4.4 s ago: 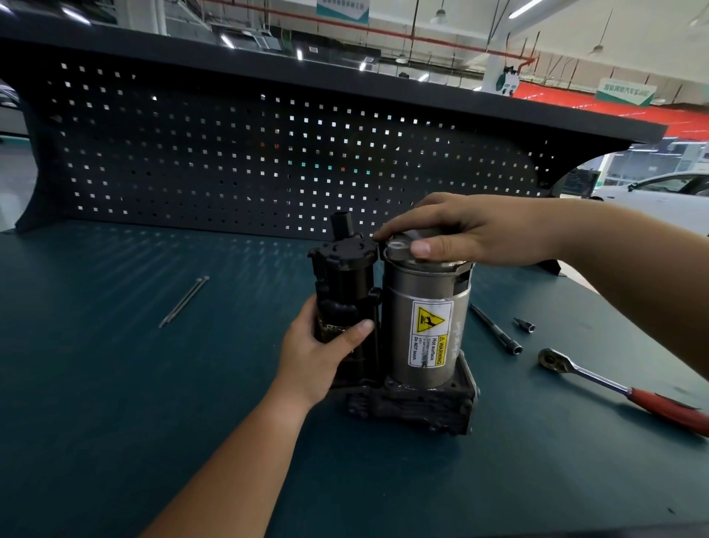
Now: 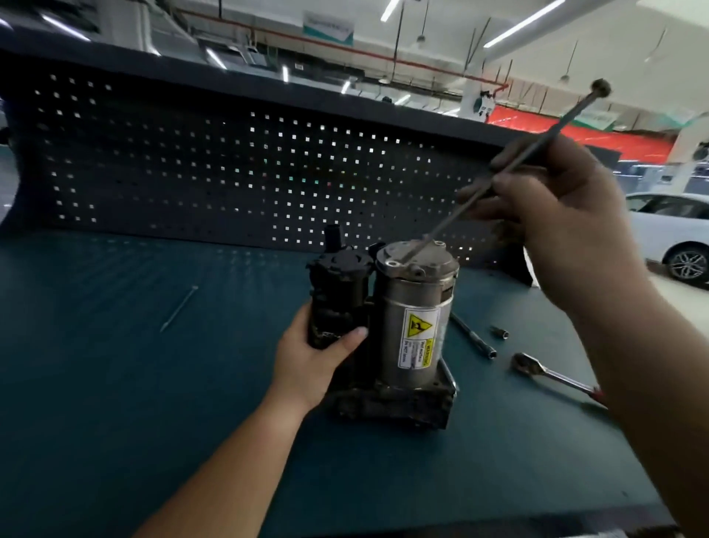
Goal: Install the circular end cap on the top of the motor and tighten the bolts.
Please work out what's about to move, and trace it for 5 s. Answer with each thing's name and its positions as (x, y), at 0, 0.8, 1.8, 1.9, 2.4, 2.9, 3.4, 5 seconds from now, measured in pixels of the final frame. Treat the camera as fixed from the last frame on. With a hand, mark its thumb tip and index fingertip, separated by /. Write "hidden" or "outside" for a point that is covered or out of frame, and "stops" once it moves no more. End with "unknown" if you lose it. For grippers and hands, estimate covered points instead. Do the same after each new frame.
long steel bolt: (504, 172) (430, 160) (382, 314) (383, 313) (385, 315) (384, 317) stops
left hand: (363, 333)/(347, 301) (368, 329)/(347, 306) (362, 328)/(345, 306) (362, 328)/(344, 306) (360, 331)/(346, 308) (363, 331)/(349, 308) (361, 330)/(348, 306) (377, 345)/(359, 310)
right hand: (486, 176)/(494, 163) (420, 163)/(415, 162) (373, 254)/(374, 249) (378, 255)/(377, 228) (380, 248)/(379, 251) (388, 256)/(373, 252) (393, 253)/(375, 247) unknown

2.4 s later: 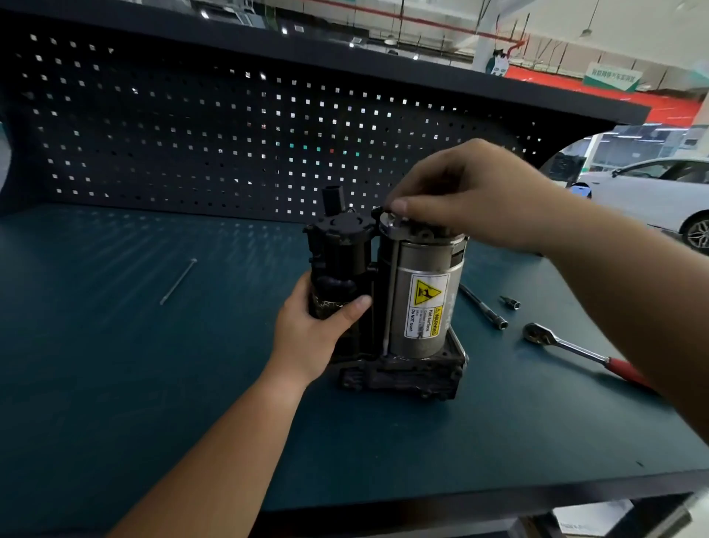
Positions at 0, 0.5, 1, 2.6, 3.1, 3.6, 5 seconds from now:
long steel bolt: (178, 282) (178, 282) (178, 282) hidden hidden outside (466, 199)
left hand: (364, 301)/(350, 277) (367, 300)/(353, 276) (366, 300)/(351, 275) (383, 315)/(364, 279) unknown
right hand: (386, 208)/(384, 212) (394, 217)/(378, 213) (400, 214)/(380, 208) unknown

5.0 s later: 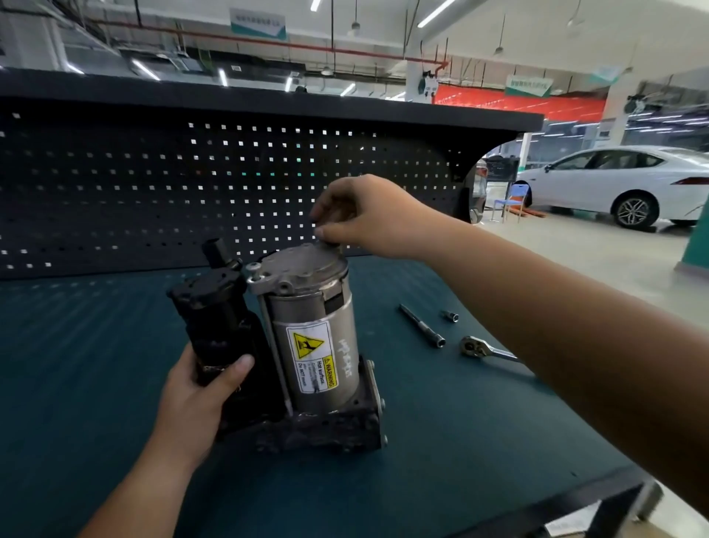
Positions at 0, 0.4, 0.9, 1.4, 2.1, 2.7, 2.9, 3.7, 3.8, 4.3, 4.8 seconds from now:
air compressor with silver motor: (282, 355) (285, 354) (283, 364) (282, 355) (303, 369) (311, 369) (311, 369) (313, 366) (312, 366) (312, 367) (312, 372)
long steel bolt: (330, 243) (345, 336) (345, 336) (345, 336) (345, 336) (345, 336) (345, 336) (344, 326) (343, 327) (346, 325) (342, 332)
left hand: (248, 364)/(240, 332) (249, 365)/(245, 331) (255, 363)/(247, 328) (246, 360)/(242, 328) (251, 327)/(239, 296) (284, 348)/(273, 306) (278, 342)/(272, 307) (278, 344)/(272, 312) (278, 344)/(273, 310) (276, 349)/(272, 312) (275, 354)/(272, 312)
right hand: (314, 232)/(312, 223) (306, 203)/(301, 201) (225, 279)/(273, 267) (342, 311)/(331, 299) (316, 417)/(325, 377) (315, 413)/(342, 367) (363, 381)/(359, 386) (349, 395)/(354, 393) (348, 393)/(353, 393) (347, 396)/(356, 397) (356, 266)/(354, 270)

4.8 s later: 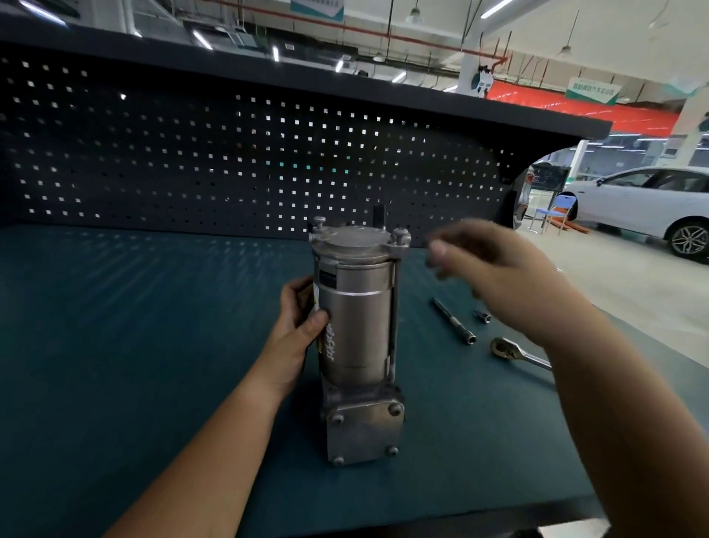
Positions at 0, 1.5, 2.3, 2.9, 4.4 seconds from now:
air compressor with silver motor: (357, 342) (362, 340) (347, 320) (366, 317) (356, 320)
long steel bolt: (397, 306) (402, 305) (407, 223) stops
red-handled ratchet wrench: (541, 363) (541, 363) (541, 363) (570, 374) (480, 176)
left hand: (331, 318)/(322, 283) (345, 324)/(317, 267) (341, 399)/(278, 293) (387, 260)/(389, 233) (381, 255)/(380, 245)
right hand: (421, 246)/(414, 251) (383, 228)/(392, 227) (376, 328)/(375, 287) (486, 334)/(505, 329) (453, 161)/(460, 195)

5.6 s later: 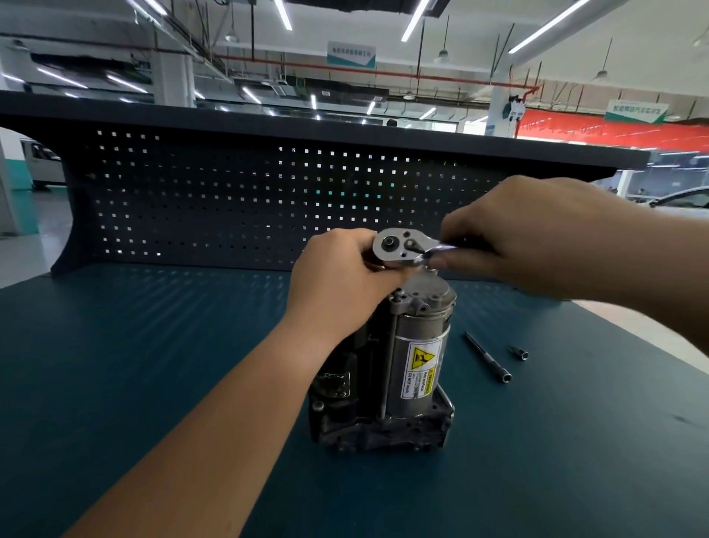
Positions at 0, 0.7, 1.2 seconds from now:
red-handled ratchet wrench: (471, 251) (487, 237) (487, 240)
left hand: (419, 260)/(411, 250) (402, 258)/(409, 256) (406, 269)/(409, 254)
right hand: (431, 259)/(441, 257) (454, 236)/(468, 271) (459, 239)/(472, 268)

